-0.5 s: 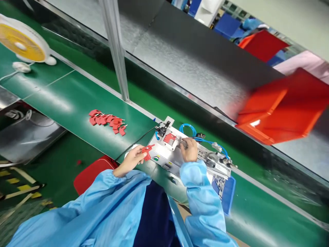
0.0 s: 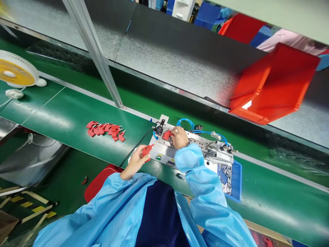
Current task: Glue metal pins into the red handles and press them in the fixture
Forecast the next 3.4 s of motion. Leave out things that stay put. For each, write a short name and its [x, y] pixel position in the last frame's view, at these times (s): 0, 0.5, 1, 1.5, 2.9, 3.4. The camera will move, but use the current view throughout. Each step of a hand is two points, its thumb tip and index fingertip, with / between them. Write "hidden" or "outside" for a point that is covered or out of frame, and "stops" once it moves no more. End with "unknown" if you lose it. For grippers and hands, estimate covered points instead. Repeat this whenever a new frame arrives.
red plastic handle: [168, 134] [177, 153] stops
red plastic handle: [146, 151] [171, 138] [168, 136] [168, 135] [165, 138] [165, 138]
left hand: [151, 153]/[149, 148] [168, 141]/[171, 132] [167, 140]/[169, 136] [162, 139]/[168, 138] [155, 157]/[152, 158] [174, 161]/[178, 155]
right hand: [172, 134]/[169, 133] [181, 154]/[178, 152] [181, 153]/[178, 151] [197, 165]/[194, 162] [196, 174]/[195, 174] [194, 173]/[196, 173]

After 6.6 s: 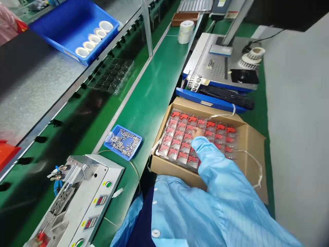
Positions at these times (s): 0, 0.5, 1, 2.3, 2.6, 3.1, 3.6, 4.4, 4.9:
white glue bottle: [118, 193] [118, 193] [118, 193] [82, 207] [45, 237] [53, 243] [50, 244] outside outside

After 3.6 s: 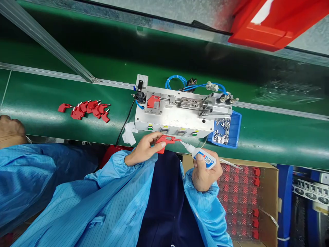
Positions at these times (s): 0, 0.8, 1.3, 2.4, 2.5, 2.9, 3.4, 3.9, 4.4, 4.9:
red plastic handle: [163, 142] [163, 142] [163, 142] [159, 138] [158, 139] [155, 135] [152, 131] [156, 132] [149, 130] [148, 125]
white glue bottle: [202, 156] [202, 156] [201, 156] [180, 145] [180, 145] [181, 141] stops
small metal pin: hidden hidden hidden hidden hidden hidden [220, 135] [240, 129] [180, 99] [167, 99]
left hand: [168, 141]/[166, 141] [168, 140]/[165, 142] [168, 141]/[166, 141] [161, 138]/[159, 138] [162, 138]/[159, 138] [158, 135]/[155, 134] [155, 129]/[153, 131] [158, 130]/[157, 133] [152, 127]/[150, 133] [148, 122]/[150, 126]
right hand: [198, 153]/[196, 149] [198, 153]/[196, 149] [198, 153]/[196, 149] [175, 144]/[176, 142] [176, 146]/[177, 142] [218, 134]/[217, 132] [218, 132]/[219, 133] [241, 129]/[241, 128] [179, 101]/[180, 101] [168, 99]/[166, 100]

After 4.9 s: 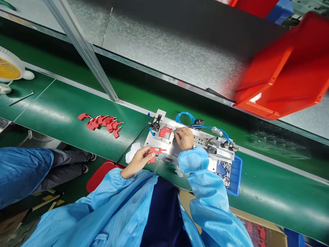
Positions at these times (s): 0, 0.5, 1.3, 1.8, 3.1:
red plastic handle: [164, 131] [164, 131] [181, 152] stops
red plastic handle: [154, 153] [153, 146] [167, 131] [163, 134] [163, 134]
left hand: [156, 151]/[155, 154] [154, 146]/[154, 141] [162, 134]/[168, 129] [158, 145]/[160, 145] [175, 159]/[179, 155]
right hand: [175, 132]/[172, 132] [169, 129]/[166, 128] [184, 152]/[183, 150] [200, 166]/[196, 164] [194, 171]/[198, 164]

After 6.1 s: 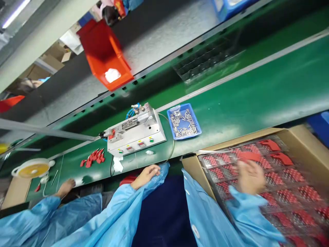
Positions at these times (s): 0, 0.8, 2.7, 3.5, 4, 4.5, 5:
red plastic handle: [249, 157] [113, 160] [104, 155] [111, 155] [111, 150] [115, 147] [112, 149]
white glue bottle: [150, 152] [147, 149] [115, 149] [148, 151] stops
small metal pin: hidden hidden hidden hidden hidden [174, 126] [137, 124]
left hand: [161, 164]/[162, 167] [110, 157]/[119, 154] [102, 152]/[111, 154] [109, 151]/[115, 153] [110, 146]/[116, 149] [114, 143]/[120, 147] [110, 145]/[117, 148]
right hand: [240, 155]/[242, 154] [144, 147]/[149, 147] [122, 149]/[128, 146] [153, 156]/[153, 149] [177, 126]/[177, 126] [168, 125]/[174, 124] [133, 124]/[140, 121]

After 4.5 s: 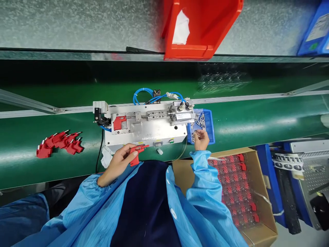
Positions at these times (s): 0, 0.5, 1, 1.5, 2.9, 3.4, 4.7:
red plastic handle: [136, 153] [130, 155] [123, 154] [121, 151] [122, 148] stops
small metal pin: [196, 132] [172, 126] [133, 111] [134, 112] [144, 107] [133, 112] [136, 112]
left hand: [139, 150]/[138, 151] [131, 152]/[134, 152] [122, 151]/[127, 151] [120, 146]/[126, 147] stops
right hand: [192, 130]/[195, 130] [168, 126]/[173, 122] [132, 113]/[133, 110] [134, 113]/[134, 112] [142, 107]/[149, 107] [133, 112]/[132, 112] [137, 115]/[134, 114]

